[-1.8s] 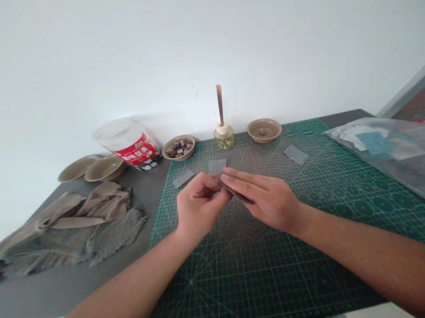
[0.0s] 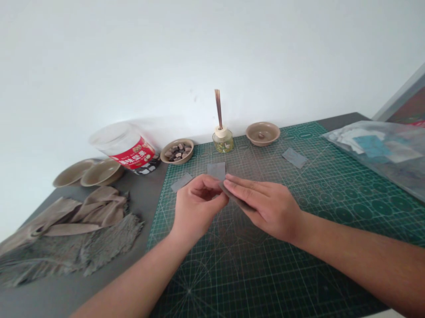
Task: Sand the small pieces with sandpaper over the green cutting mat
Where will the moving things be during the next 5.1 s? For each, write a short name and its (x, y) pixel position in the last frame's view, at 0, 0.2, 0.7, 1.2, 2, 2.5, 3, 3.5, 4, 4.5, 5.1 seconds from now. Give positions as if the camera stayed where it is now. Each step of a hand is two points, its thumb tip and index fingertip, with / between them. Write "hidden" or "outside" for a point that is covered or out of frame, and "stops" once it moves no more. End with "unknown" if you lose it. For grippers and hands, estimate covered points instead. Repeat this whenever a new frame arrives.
folded worn grey sandpaper: (238, 200) (247, 184) (243, 196) (247, 223) (246, 214) stops
small dark wooden piece: (221, 185) (225, 181) (220, 178) (224, 185) (234, 194) (237, 196) (243, 213) (241, 214) (242, 208) (246, 204) (244, 212)
left hand: (229, 194)/(221, 193) (228, 189)/(218, 190) (224, 186)/(218, 175) (230, 194)/(221, 182) (237, 201)/(236, 195) (235, 197)/(233, 191) (235, 212)/(239, 207) (238, 228)/(239, 207) (239, 228)/(238, 205) stops
right hand: (241, 201)/(221, 186) (244, 186)/(229, 175) (238, 198)/(238, 193) (245, 212)/(237, 201) (238, 194)/(233, 189) (240, 200)/(235, 193) (247, 221)/(243, 213) (245, 222)/(243, 219) (245, 216)/(245, 213) (247, 214)/(245, 211) (249, 218)/(248, 215)

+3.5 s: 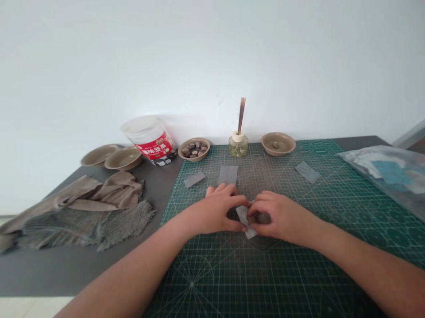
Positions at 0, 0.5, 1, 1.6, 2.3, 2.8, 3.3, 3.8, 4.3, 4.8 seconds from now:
small dark wooden piece: (250, 218) (251, 212) (256, 209) (253, 216) (262, 207) (263, 205) (251, 219) (256, 210) (259, 213) (251, 218)
right hand: (253, 227)/(252, 223) (254, 220)/(254, 217) (256, 219)/(254, 216) (258, 223)/(256, 220) (259, 215)/(258, 212) (263, 213)/(263, 211) (254, 224)/(254, 220) (258, 220)/(257, 216) (259, 225)/(255, 221) (254, 223)/(255, 219)

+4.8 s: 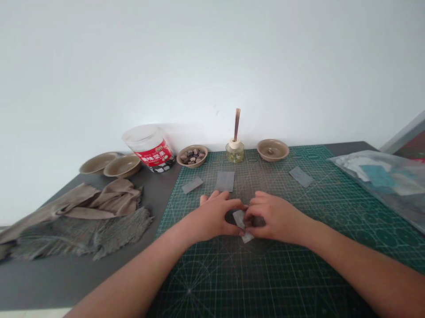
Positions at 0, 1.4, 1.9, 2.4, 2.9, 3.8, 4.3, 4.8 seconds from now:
folded worn grey sandpaper: (250, 223) (253, 215) (257, 215) (260, 210) (259, 202) (258, 207) stops
small dark wooden piece: (247, 223) (231, 194) (233, 189) (234, 192) (241, 203) (241, 205) (241, 206) (244, 207)
left hand: (244, 236)/(244, 214) (234, 198)/(234, 197) (236, 193)/(238, 189) (237, 196)/(230, 196) (248, 214)/(242, 203) (247, 213)/(246, 205) (246, 214)/(243, 199) (245, 214)/(239, 195)
right hand: (250, 228)/(251, 224) (256, 222)/(241, 199) (260, 219)/(259, 220) (262, 216)/(262, 218) (252, 209)/(246, 205) (250, 212)/(240, 207) stops

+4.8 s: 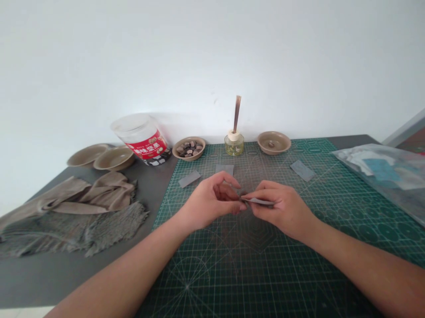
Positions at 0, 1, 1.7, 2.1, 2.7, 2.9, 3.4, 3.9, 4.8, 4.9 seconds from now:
folded worn grey sandpaper: (259, 201) (260, 198) (260, 191) (260, 190) (261, 189) (260, 192) (261, 186) (260, 187) (262, 183) (263, 184)
small dark wooden piece: (244, 202) (242, 196) (241, 190) (243, 189) (241, 191) (241, 192) (241, 188) (239, 188) (238, 183) (240, 190)
left hand: (245, 210)/(239, 190) (244, 206)/(239, 188) (244, 196)/(241, 190) (245, 196)/(240, 192) (242, 196)/(239, 195) (242, 197)/(240, 196) (243, 195)/(239, 190) (239, 195)/(238, 193) (239, 191)/(238, 181) (240, 191)/(242, 185)
right hand: (251, 208)/(241, 203) (252, 202)/(244, 198) (249, 197)/(244, 194) (250, 196)/(245, 191) (251, 194)/(253, 202) (249, 196)/(251, 203) (251, 189)/(252, 194) (251, 194)/(253, 201) (252, 186)/(255, 196) (253, 186)/(255, 195)

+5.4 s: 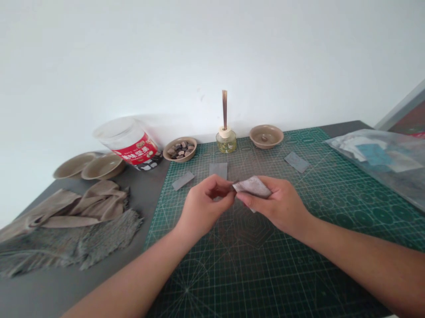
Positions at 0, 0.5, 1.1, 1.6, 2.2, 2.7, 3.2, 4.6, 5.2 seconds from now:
folded worn grey sandpaper: (252, 188) (249, 191) (252, 189) (255, 185) (254, 184) (257, 180) (253, 186) (255, 190) (256, 198)
left hand: (236, 195)/(232, 192) (235, 199)/(232, 203) (237, 198)/(232, 199) (240, 201)/(231, 202) (237, 200)/(232, 202) (234, 198)/(230, 197) (237, 198)/(233, 201) (240, 196)/(233, 193) (240, 200)/(228, 190)
right hand: (240, 197)/(246, 201) (240, 196)/(245, 204) (243, 190)/(246, 198) (246, 187)/(245, 193) (246, 187)/(245, 191) (247, 181)/(249, 187) (241, 189)/(247, 198) (246, 194)/(239, 192) (247, 200)/(237, 192)

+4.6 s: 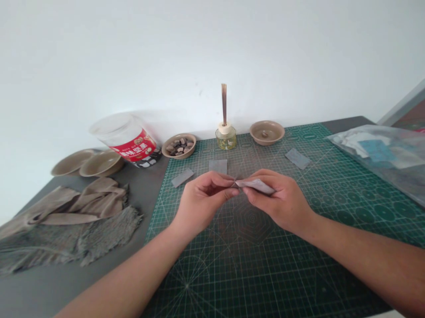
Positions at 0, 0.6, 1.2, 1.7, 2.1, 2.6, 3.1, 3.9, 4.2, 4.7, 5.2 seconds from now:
folded worn grey sandpaper: (256, 186) (256, 194) (262, 188) (253, 191) (253, 188) (256, 183) (248, 200) (252, 200) (250, 199) stops
small dark wooden piece: (235, 185) (233, 187) (236, 186) (233, 187) (232, 184) (234, 180) (229, 177) (241, 191) (247, 197) (254, 202) (251, 199)
left hand: (240, 192)/(233, 189) (240, 197)/(228, 186) (238, 196)/(235, 186) (237, 193)/(234, 187) (234, 190)/(233, 188) (232, 188)/(231, 181) (230, 185)/(226, 179) (241, 196)/(239, 186) (245, 201)/(244, 201) (243, 201)/(246, 192) (245, 206)/(245, 194)
right hand: (246, 191)/(239, 189) (247, 196)/(237, 188) (251, 191)/(241, 185) (244, 196)/(236, 192) (245, 192)/(239, 191) (245, 182)/(248, 192) (241, 203)/(238, 194) (247, 196)/(246, 185) (253, 204)/(249, 199) (256, 208)/(256, 208) (255, 206)/(257, 208)

